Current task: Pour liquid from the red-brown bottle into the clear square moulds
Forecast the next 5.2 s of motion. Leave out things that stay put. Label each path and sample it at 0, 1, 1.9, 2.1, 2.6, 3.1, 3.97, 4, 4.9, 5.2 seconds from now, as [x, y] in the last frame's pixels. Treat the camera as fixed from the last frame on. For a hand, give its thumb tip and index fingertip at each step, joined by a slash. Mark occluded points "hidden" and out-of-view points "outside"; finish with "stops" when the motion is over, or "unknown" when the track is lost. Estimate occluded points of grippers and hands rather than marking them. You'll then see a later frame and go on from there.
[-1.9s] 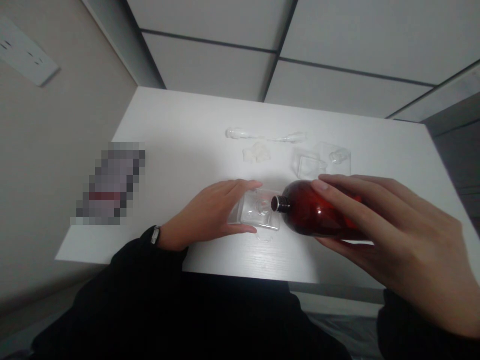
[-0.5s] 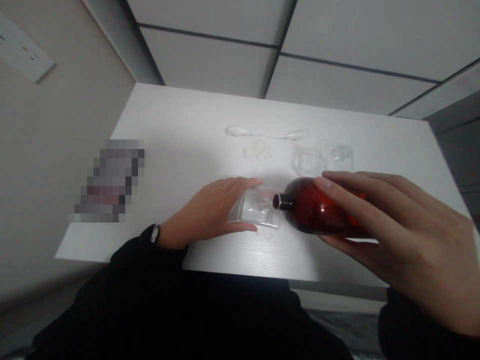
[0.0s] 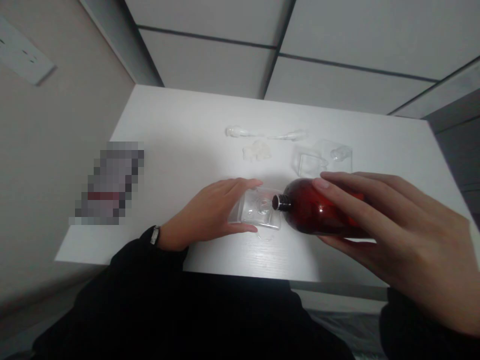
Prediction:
left hand: [256, 228]/[262, 187] [255, 228]/[262, 186] [257, 229]/[263, 186] [256, 230]/[262, 186] [256, 229]/[263, 187] [257, 228]/[263, 187] [253, 229]/[263, 185] [252, 228]/[263, 184] [217, 178]/[201, 205] [210, 175]/[208, 198]

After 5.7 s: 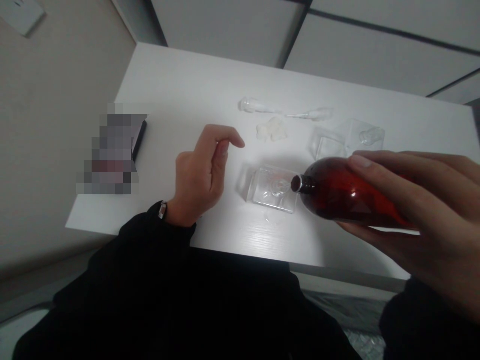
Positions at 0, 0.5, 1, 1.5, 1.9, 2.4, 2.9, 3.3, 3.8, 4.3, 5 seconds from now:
red-brown bottle: [351, 191] [351, 191] [350, 191] [351, 191] [349, 190] [437, 254] [438, 310] [450, 302] [423, 277] [394, 268] [387, 190]
clear square mould: [273, 189] [273, 189] [273, 189] [273, 189] [273, 189] [268, 183] [242, 174] [245, 178] stops
clear square mould: [349, 140] [349, 140] [349, 140] [349, 140] [349, 140] [349, 140] [349, 140] [349, 140] [310, 163] [286, 185] [288, 180]
left hand: [229, 143]/[240, 147] [229, 144]/[241, 150] [232, 147]/[244, 150] [235, 149]/[245, 152] [237, 147]/[247, 146] [268, 204]/[279, 163] [252, 201]/[253, 147] [351, 156]/[376, 91] [308, 179]/[326, 126] [275, 202]/[298, 142] [225, 108]/[205, 121]
right hand: [337, 206]/[351, 158] [337, 208]/[351, 159] [339, 208]/[353, 158] [339, 206]/[353, 156] [330, 209]/[353, 153] [368, 260]/outside [388, 311]/outside [400, 305]/outside [375, 286]/[463, 259] [350, 278]/[433, 246] [339, 205]/[449, 158]

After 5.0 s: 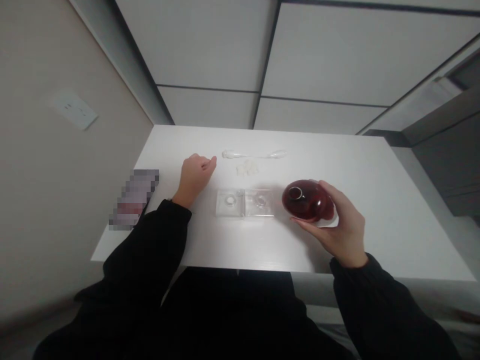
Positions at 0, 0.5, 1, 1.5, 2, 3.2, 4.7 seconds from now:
red-brown bottle: [307, 201] [294, 195] [296, 196] [297, 196] [297, 196] [297, 193] [298, 192]
left hand: [213, 160]/[200, 170] [220, 161]/[204, 171] [222, 164]/[206, 172] [222, 165]/[206, 174] [223, 165]/[207, 173] [224, 166]/[207, 175] [224, 167]/[210, 180]
right hand: [292, 216]/[319, 181] [291, 206]/[297, 177] [295, 206]/[292, 182] [297, 205]/[288, 188] [297, 205]/[285, 190] [302, 199]/[285, 185] [304, 197]/[286, 185]

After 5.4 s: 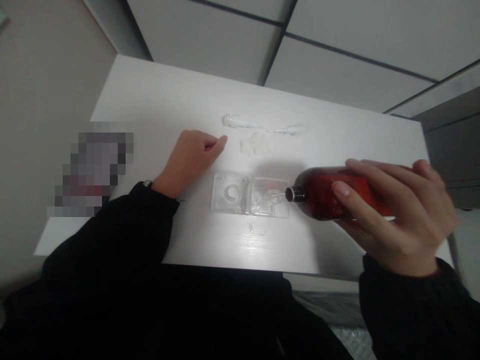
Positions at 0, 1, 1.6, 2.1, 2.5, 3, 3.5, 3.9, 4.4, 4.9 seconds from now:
right hand: [331, 196]/[337, 187] [339, 196]/[331, 189] [336, 195]/[332, 186] [330, 197]/[335, 187] [330, 197]/[332, 186] [336, 195]/[332, 187] [337, 194]/[329, 188] [346, 192]/[329, 190] [349, 193]/[330, 190] [353, 193]/[330, 190]

